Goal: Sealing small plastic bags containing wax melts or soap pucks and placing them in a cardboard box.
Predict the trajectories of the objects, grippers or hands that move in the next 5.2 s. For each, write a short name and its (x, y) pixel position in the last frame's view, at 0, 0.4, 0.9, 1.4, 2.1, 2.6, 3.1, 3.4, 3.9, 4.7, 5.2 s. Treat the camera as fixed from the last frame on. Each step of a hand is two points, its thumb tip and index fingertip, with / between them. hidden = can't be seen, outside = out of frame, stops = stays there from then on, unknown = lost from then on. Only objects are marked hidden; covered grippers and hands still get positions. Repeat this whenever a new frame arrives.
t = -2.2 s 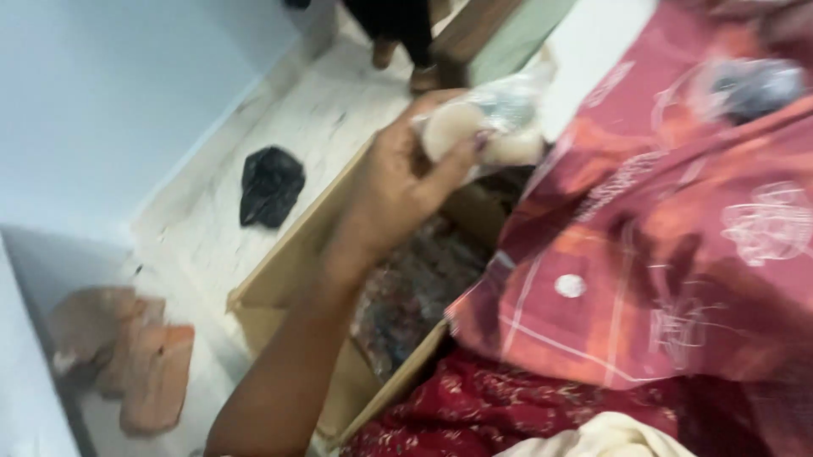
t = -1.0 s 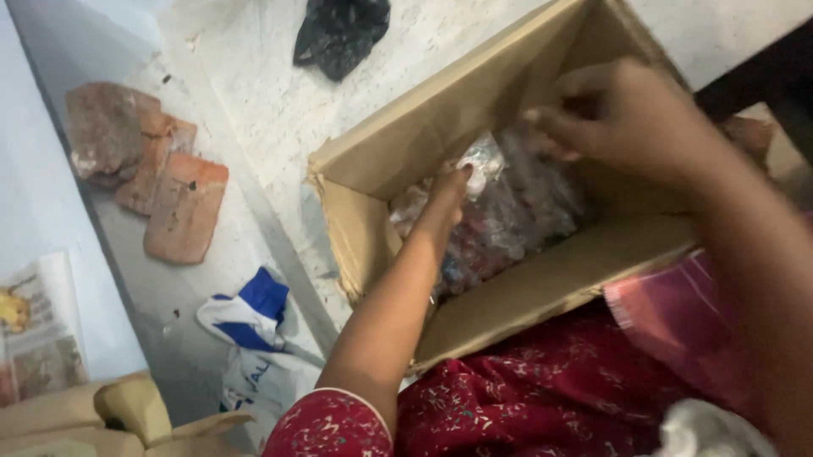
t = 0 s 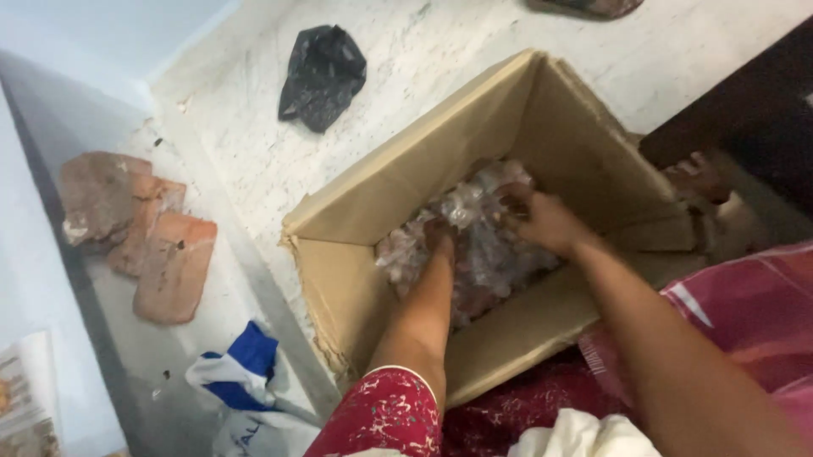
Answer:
small clear bag of white pucks: (466, 203) (479, 186) hidden hidden hidden hidden hidden hidden hidden hidden hidden
left hand: (454, 219)/(447, 218) (442, 185)/(420, 177) outside unknown
right hand: (500, 215)/(501, 189) (503, 190)/(492, 166) outside unknown

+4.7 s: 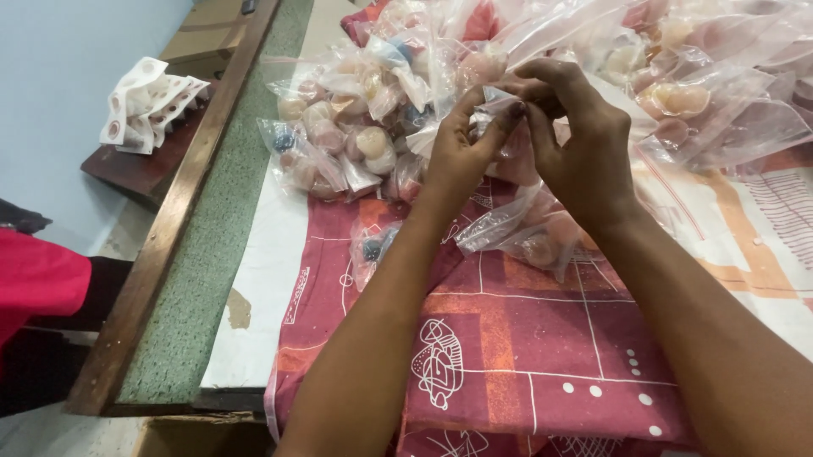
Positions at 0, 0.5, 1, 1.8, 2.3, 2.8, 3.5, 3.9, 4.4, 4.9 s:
clear zip bag of pink and peach pucks: (514, 140) (511, 147) (505, 141) (502, 151) (499, 142) (504, 132) (509, 150) (509, 154) (511, 159) (504, 158)
left hand: (515, 112)/(513, 88) (507, 112)/(493, 116) (488, 106)/(492, 103) (493, 104)/(493, 103) (453, 99)/(461, 92) (482, 109)/(489, 107) (496, 122)/(501, 109) (481, 115)/(500, 121) (500, 119)/(495, 87) (475, 96)/(467, 78)
right hand: (526, 103)/(533, 73) (547, 84)/(541, 74) (506, 116)/(514, 107) (506, 139)/(512, 118) (517, 113)/(529, 105) (531, 83)/(535, 88) (571, 65)/(575, 102) (589, 83)/(588, 98) (528, 103)/(532, 91) (518, 130)/(517, 107)

